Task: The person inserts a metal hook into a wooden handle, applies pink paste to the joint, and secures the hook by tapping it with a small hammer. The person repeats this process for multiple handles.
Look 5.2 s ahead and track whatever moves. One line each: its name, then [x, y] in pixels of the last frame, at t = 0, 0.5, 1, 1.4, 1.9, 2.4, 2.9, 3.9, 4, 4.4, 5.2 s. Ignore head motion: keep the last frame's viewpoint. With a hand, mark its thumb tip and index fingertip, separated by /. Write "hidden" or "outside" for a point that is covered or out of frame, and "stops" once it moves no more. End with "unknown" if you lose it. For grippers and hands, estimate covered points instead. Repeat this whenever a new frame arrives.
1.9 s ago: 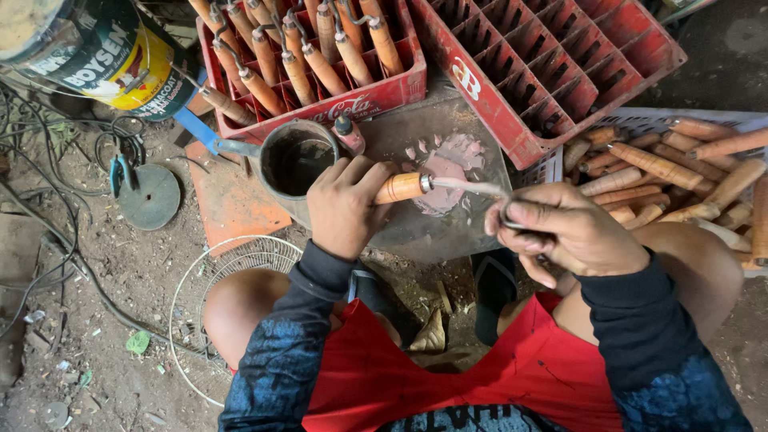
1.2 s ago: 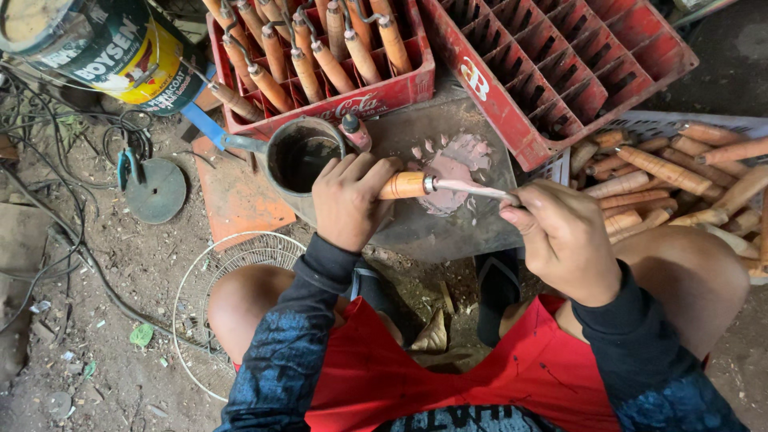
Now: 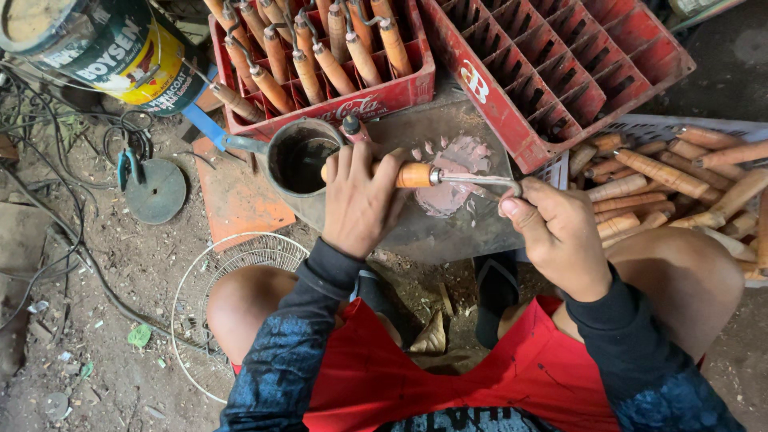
orange wooden handle with metal ferrule: [394, 175] [393, 171] [395, 173] [396, 176] [396, 181] [390, 202] [382, 193] [378, 232] [380, 240] [386, 236] [383, 222]
bent metal hook: [498, 181] [502, 179] [502, 179] [503, 180] [493, 192] [485, 218] [472, 206] [457, 243] [458, 247] [461, 239] [452, 229]
left hand: [408, 188]/[404, 152] [392, 179]/[403, 150] [391, 180]/[407, 151] [390, 186]/[407, 157] [389, 190]/[406, 161] [400, 208]/[403, 182] [388, 193]/[386, 180] [389, 254]/[387, 243] [398, 268]/[389, 255] [402, 253]/[401, 243] [387, 234]/[392, 215]
right hand: [508, 202]/[506, 208] [515, 203]/[514, 212] [513, 200]/[515, 201] [511, 202]/[511, 207] [498, 207]/[507, 208] [497, 222]/[498, 213] [471, 220]/[473, 226] [478, 251]/[470, 240] [474, 256]/[473, 244] [487, 250]/[470, 234] [455, 246]/[453, 254]

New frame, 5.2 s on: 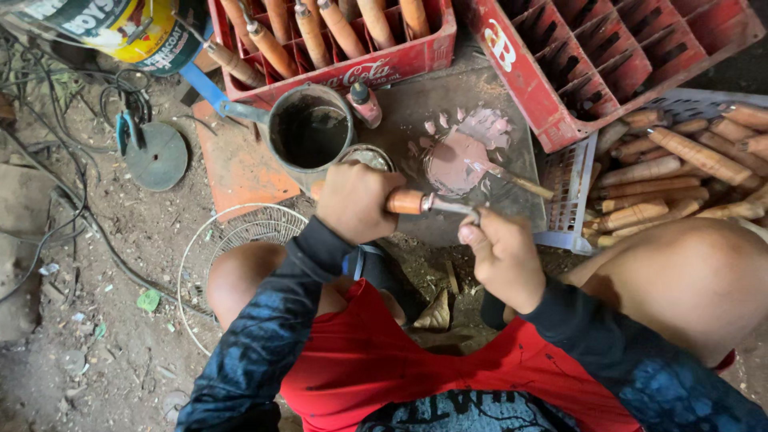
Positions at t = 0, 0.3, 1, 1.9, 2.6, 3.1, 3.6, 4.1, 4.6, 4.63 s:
orange wooden handle with metal ferrule: [390, 200] [391, 194] [389, 228] [401, 244] [401, 244] [405, 262] [423, 236] [425, 238] [412, 253] [411, 255]
bent metal hook: [464, 210] [465, 206] [456, 239] [484, 201] [495, 197] [476, 227] [477, 217] [482, 210] [468, 222] [468, 223]
left hand: [394, 213]/[400, 193] [397, 203]/[401, 181] [397, 258]/[388, 248] [420, 234]/[424, 264] [424, 235]/[421, 262] [425, 240]/[421, 269] [437, 257]/[440, 257] [432, 228]/[427, 258] [416, 232]/[416, 269] [415, 232]/[415, 269]
right hand: [467, 228]/[464, 237] [466, 226]/[463, 240] [469, 243]/[466, 242] [500, 218]/[511, 225] [515, 211]/[520, 227] [481, 241]/[489, 243] [481, 235]/[479, 236] [489, 224]/[509, 231] [471, 232]/[497, 235] [471, 232]/[496, 235]

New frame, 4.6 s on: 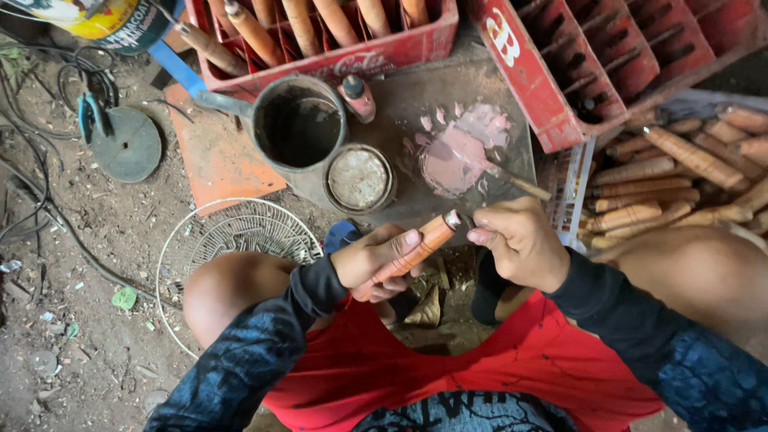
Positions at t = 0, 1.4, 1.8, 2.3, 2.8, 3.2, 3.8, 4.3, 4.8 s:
orange wooden handle with metal ferrule: [407, 254] [424, 231] [427, 250] [427, 257] [423, 240] [422, 231] [425, 234] [422, 231] [417, 223]
bent metal hook: [467, 221] [455, 224] [466, 240] [485, 248] [503, 223] [529, 201] [511, 214] [496, 214] [486, 204]
left hand: [411, 231]/[411, 269] [446, 247]/[434, 234] [447, 269]/[434, 251] [443, 279]/[437, 256] [437, 256]/[424, 229] [437, 246]/[422, 220] [441, 248]/[428, 222] [436, 240]/[421, 216] [433, 244]/[428, 213]
right hand: [470, 230]/[496, 233] [456, 237]/[486, 235] [476, 255]/[503, 249] [499, 261]/[532, 257] [517, 246]/[553, 245] [544, 218]/[579, 230] [524, 240]/[558, 240] [504, 237]/[534, 249] [495, 229]/[517, 236]

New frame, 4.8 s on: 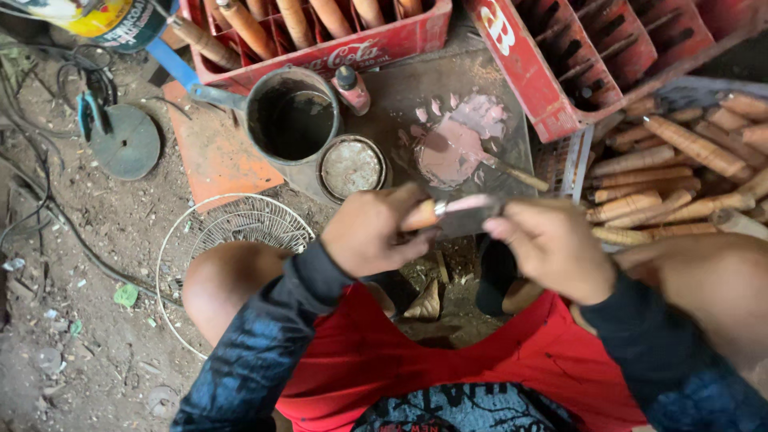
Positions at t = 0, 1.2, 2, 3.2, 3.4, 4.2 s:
orange wooden handle with metal ferrule: [410, 220] [411, 263] [405, 259] [415, 213] [402, 212] [420, 201]
bent metal hook: [480, 200] [463, 262] [447, 250] [447, 215] [447, 218] hidden
left hand: [427, 240]/[422, 209] [412, 283]/[407, 260] [412, 279]/[413, 263] [436, 221]/[434, 207] [438, 212]/[428, 194] [439, 219]/[420, 198]
right hand: [489, 225]/[512, 232] [464, 279]/[475, 274] [452, 266]/[458, 265] [448, 232]/[464, 242] [437, 232]/[458, 248] [513, 199]/[518, 176]

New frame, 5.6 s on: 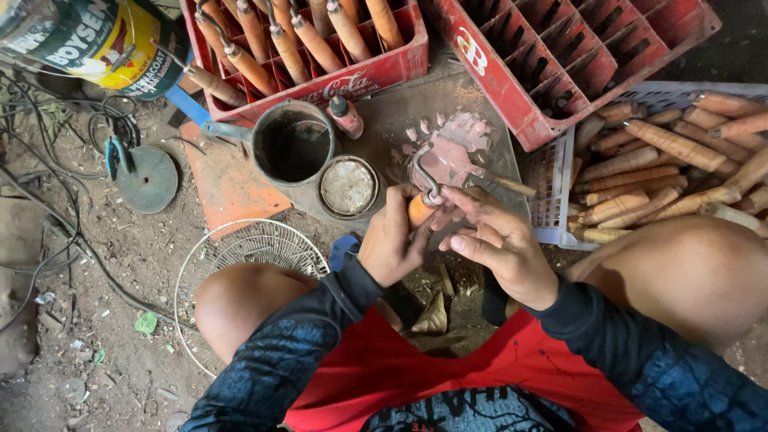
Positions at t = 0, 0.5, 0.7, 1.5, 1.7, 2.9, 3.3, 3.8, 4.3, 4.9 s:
orange wooden handle with metal ferrule: [419, 210] [415, 197] [417, 193] [427, 189] [427, 189] [435, 196] [435, 197] [427, 209] stops
bent metal hook: [420, 166] [414, 163] [411, 162] [429, 163] [436, 164] [469, 180] [468, 178] [452, 165] [436, 163] [427, 153]
left hand: [427, 221]/[416, 190] [418, 214]/[407, 178] [414, 211]/[409, 174] [417, 212]/[417, 165] [418, 213]/[419, 163] [420, 219]/[427, 177] [419, 225]/[429, 177] [424, 232]/[427, 186] [432, 233]/[435, 192] [440, 228]/[443, 187]
right hand: [459, 241]/[442, 192] [460, 242]/[437, 191] [464, 236]/[439, 189] [477, 224]/[448, 182] [476, 225]/[449, 181] [482, 214]/[461, 195] [478, 217]/[458, 194] [484, 207]/[462, 189] [487, 206]/[468, 187] [501, 213]/[479, 183]

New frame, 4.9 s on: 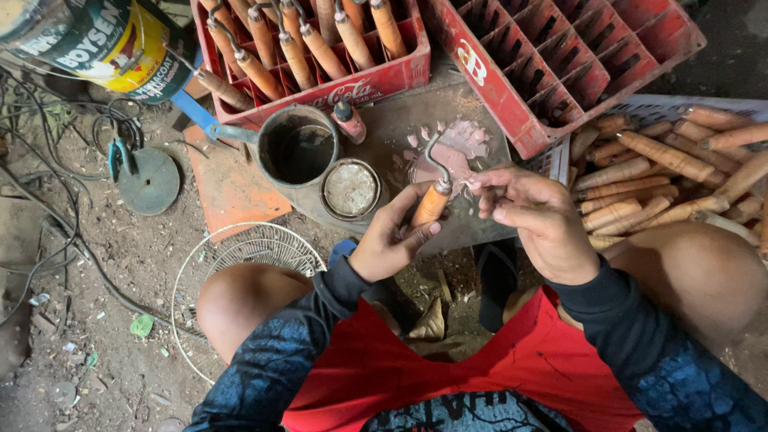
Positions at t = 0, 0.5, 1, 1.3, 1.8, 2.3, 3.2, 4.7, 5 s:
orange wooden handle with metal ferrule: [430, 206] [366, 179] [340, 165] [344, 164] [344, 167] [351, 171] [356, 168] [322, 232] [320, 224]
bent metal hook: [430, 156] [324, 118] [293, 105] [299, 101] [303, 105] [316, 112] [322, 112] [320, 196] [316, 186]
left hand: [441, 228]/[444, 189] [383, 188]/[361, 151] [355, 175]/[334, 138] [361, 173]/[340, 137] [361, 177]/[340, 141] [367, 183]/[346, 149] [372, 183]/[351, 149] [352, 222]/[339, 220] [348, 217]/[337, 214]
right hand: [501, 214]/[480, 185] [475, 144]/[453, 142] [432, 154]/[415, 147] [424, 155]/[411, 145] [432, 163]/[405, 142] [442, 152]/[400, 141] [430, 145]/[432, 144] [319, 156]/[316, 150] [319, 163]/[316, 156]

